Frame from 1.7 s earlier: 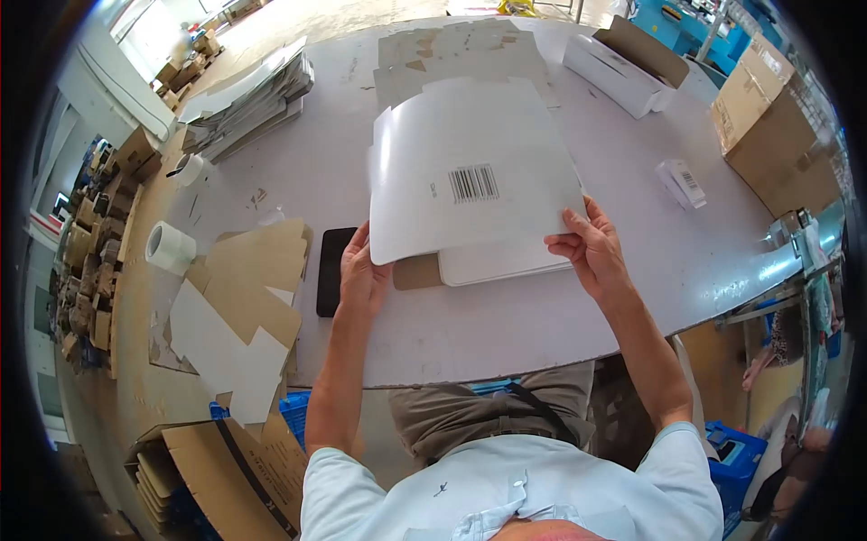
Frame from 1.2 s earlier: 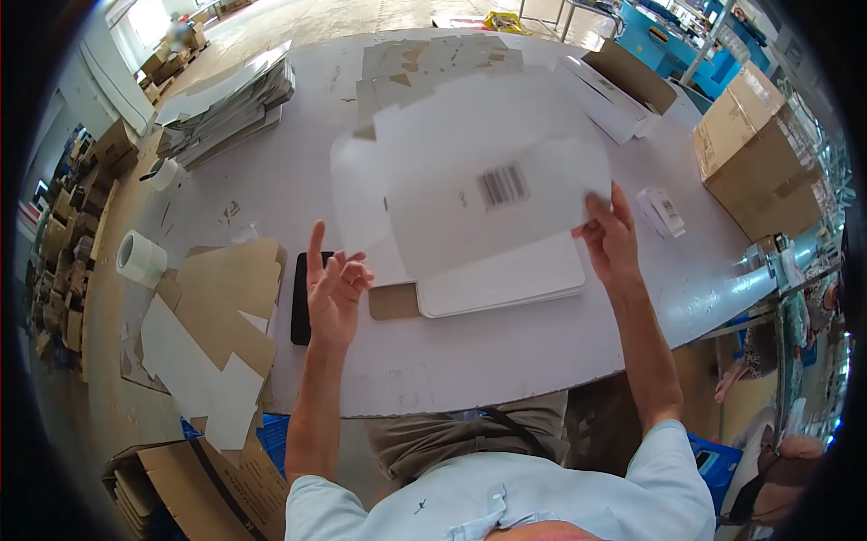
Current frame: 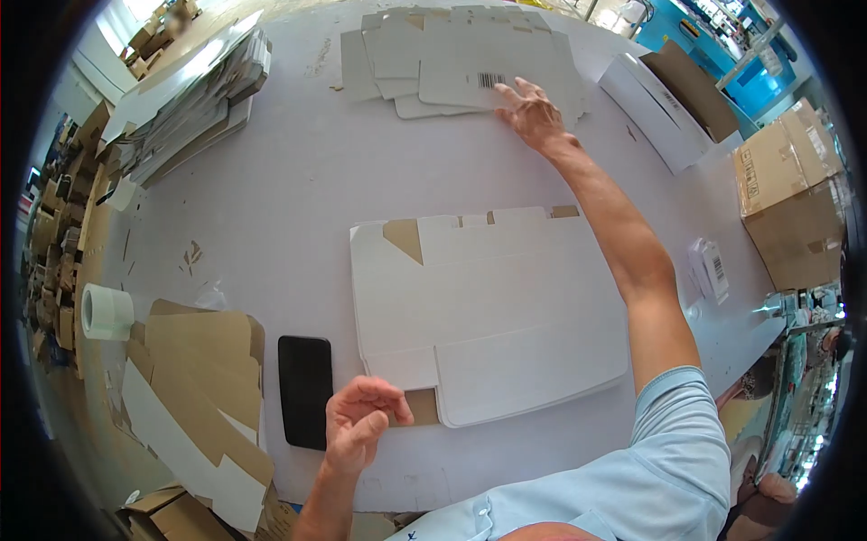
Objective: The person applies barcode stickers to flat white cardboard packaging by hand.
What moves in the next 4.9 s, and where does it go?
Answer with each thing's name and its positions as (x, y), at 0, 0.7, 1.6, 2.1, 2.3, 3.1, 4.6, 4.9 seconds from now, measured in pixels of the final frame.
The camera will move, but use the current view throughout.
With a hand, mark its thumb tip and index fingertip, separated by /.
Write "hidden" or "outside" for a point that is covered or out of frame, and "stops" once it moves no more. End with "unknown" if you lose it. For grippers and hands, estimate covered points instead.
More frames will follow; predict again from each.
flat white cardboard box blank with barcode: (490, 62) (480, 48) (515, 46) stops
bunch of barcode stickers: (711, 270) (711, 270) (711, 270) (711, 270) (713, 264) (702, 257) (680, 336) (620, 399)
left hand: (383, 417)/(394, 392) (375, 406)/(395, 383) (406, 402)/(384, 380) (435, 401)/(422, 370) (423, 397)/(406, 373) (517, 442)/(510, 405) (646, 415)/(631, 371) (635, 424)/(639, 400)
right hand: (498, 112)/(497, 86) (495, 80)/(495, 61) (667, 328)/(665, 315) (717, 338)/(738, 315) (714, 294)/(739, 267) (704, 282)/(718, 263) (687, 374)/(711, 360) (646, 443)/(671, 428)

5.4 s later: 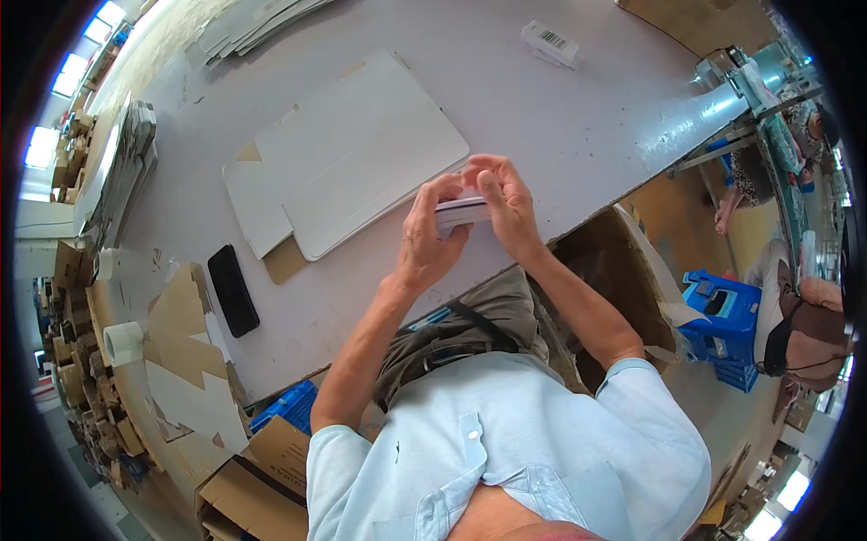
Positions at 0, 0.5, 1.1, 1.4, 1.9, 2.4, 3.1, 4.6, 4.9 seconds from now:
bunch of barcode stickers: (461, 211) (458, 213) (418, 181) (421, 186) (435, 191) (466, 185) (479, 176) (486, 182) (487, 182)
barcode sticker: hidden hidden hidden hidden hidden (486, 151) (529, 120) hidden hidden
left hand: (468, 223)/(456, 180) (461, 222)/(454, 196) (403, 183)/(414, 173) (397, 189)/(407, 176) (415, 194)/(424, 180) (458, 185)/(464, 176) (473, 169)/(478, 161) (484, 178)/(486, 166) (483, 179)/(486, 167)
right hand: (481, 176)/(473, 165) (465, 205)/(473, 195) (522, 154)/(477, 139) (611, 356)/(454, 261) (488, 179)/(497, 185) (504, 171)/(505, 174) (533, 148)/(531, 149) (552, 141)/(557, 144) (533, 158)/(536, 161)

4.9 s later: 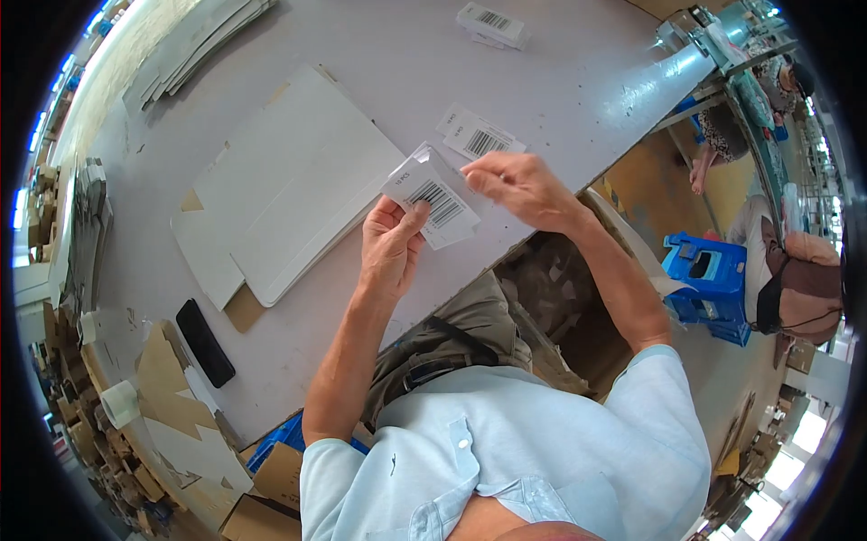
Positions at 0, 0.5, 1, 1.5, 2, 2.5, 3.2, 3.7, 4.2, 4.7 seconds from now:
barcode sticker: hidden hidden (465, 154) (484, 141) hidden hidden hidden hidden hidden hidden
barcode sticker: hidden hidden hidden (457, 167) (489, 151) hidden hidden hidden hidden hidden
right hand: (473, 171)/(479, 170) (503, 141)/(513, 141) (487, 151)/(489, 156) (466, 186)/(470, 188) (500, 138)/(509, 128) (490, 155)/(494, 159) (494, 154)/(498, 163) (462, 188)/(468, 188) (499, 144)/(504, 152) (469, 185)/(476, 188)

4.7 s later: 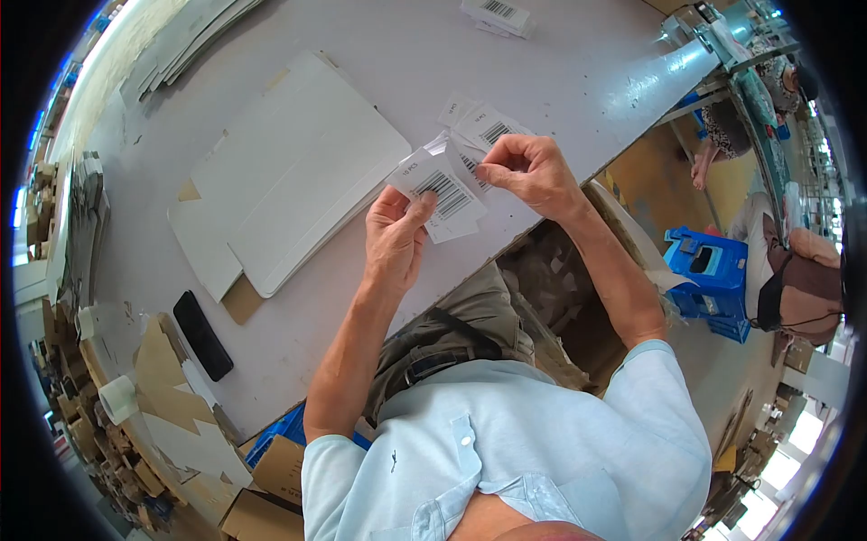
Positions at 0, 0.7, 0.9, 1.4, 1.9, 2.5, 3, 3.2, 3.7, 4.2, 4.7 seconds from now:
barcode sticker: hidden (465, 162) (468, 153) (496, 141) hidden hidden hidden hidden hidden hidden hidden
barcode sticker: hidden hidden hidden (463, 164) (497, 145) hidden hidden hidden hidden hidden hidden
barcode sticker: hidden hidden hidden hidden hidden (482, 150) (501, 137) hidden hidden hidden hidden
barcode sticker: hidden hidden hidden hidden hidden hidden (473, 169) (472, 167) (500, 142) hidden hidden
barcode sticker: hidden hidden hidden hidden hidden hidden hidden hidden hidden (471, 158) (497, 136)
right hand: (476, 171)/(483, 175) (473, 164)/(472, 164) (476, 170)/(477, 174) (494, 132)/(502, 125) (511, 138)/(517, 138) (491, 161)/(490, 164) (482, 174)/(483, 171) (481, 176)/(483, 176) (513, 129)/(524, 127) (483, 168)/(485, 174) (472, 172)/(476, 173)

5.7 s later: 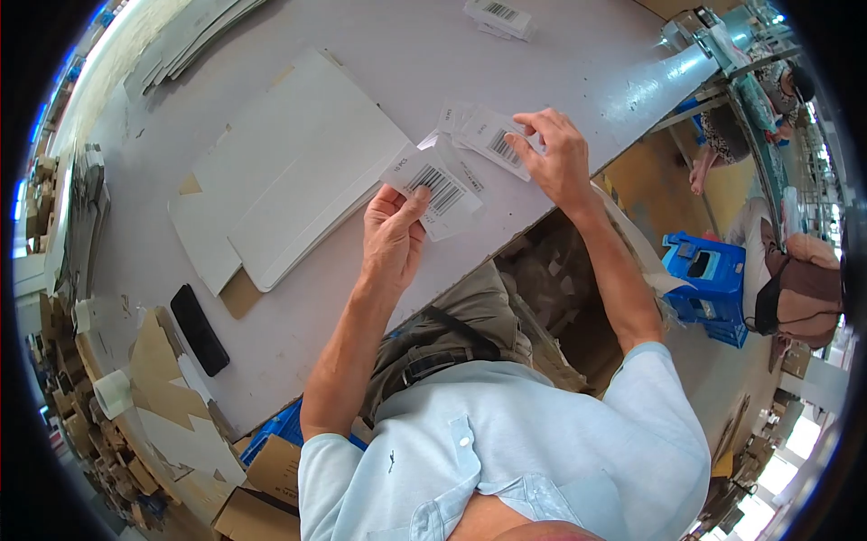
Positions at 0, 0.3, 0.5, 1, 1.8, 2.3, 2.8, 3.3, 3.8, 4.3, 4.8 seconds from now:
barcode sticker: hidden hidden hidden hidden (475, 156) (496, 143) hidden hidden hidden hidden hidden
barcode sticker: hidden hidden hidden hidden hidden hidden hidden hidden (476, 166) (478, 160) (498, 138)
right hand: (508, 136)/(516, 127) (479, 180)/(479, 181) (489, 173)/(490, 177) (490, 174)/(490, 174) (481, 182)/(484, 183) (494, 145)/(500, 136) (501, 140)/(508, 145) (476, 178)/(480, 181) (485, 167)/(490, 171) (489, 164)/(491, 169) (505, 128)/(514, 127)

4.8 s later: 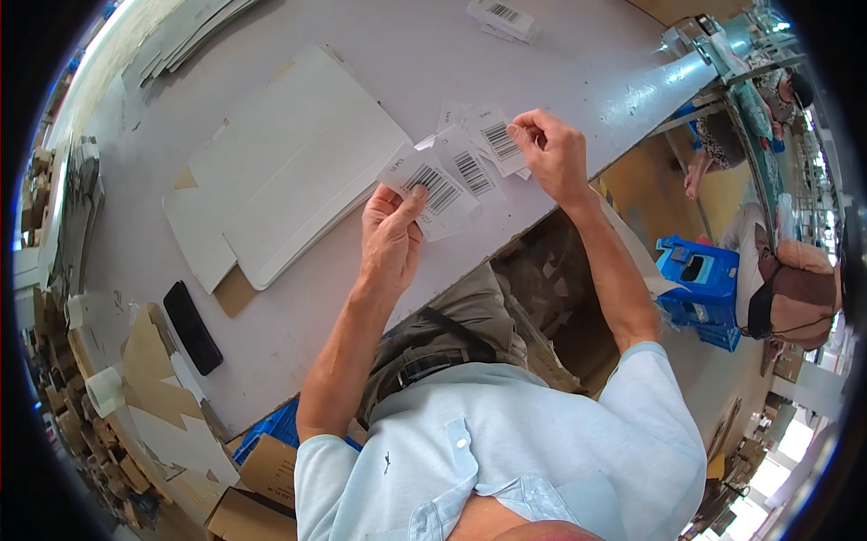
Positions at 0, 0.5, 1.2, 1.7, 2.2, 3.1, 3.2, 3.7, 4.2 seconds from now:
barcode sticker: (467, 166) (493, 148) hidden hidden hidden hidden hidden hidden hidden
barcode sticker: hidden hidden hidden hidden hidden (470, 156) (473, 154) (495, 137) hidden
barcode sticker: hidden hidden hidden hidden hidden hidden hidden (465, 165) (494, 148)
right hand: (506, 129)/(515, 129) (497, 136)/(508, 137) (503, 138)/(505, 141) (468, 174)/(472, 177) (467, 172)/(469, 172) (475, 174)/(478, 176) (482, 166)/(482, 170) (471, 180)/(474, 177) (501, 135)/(509, 124)

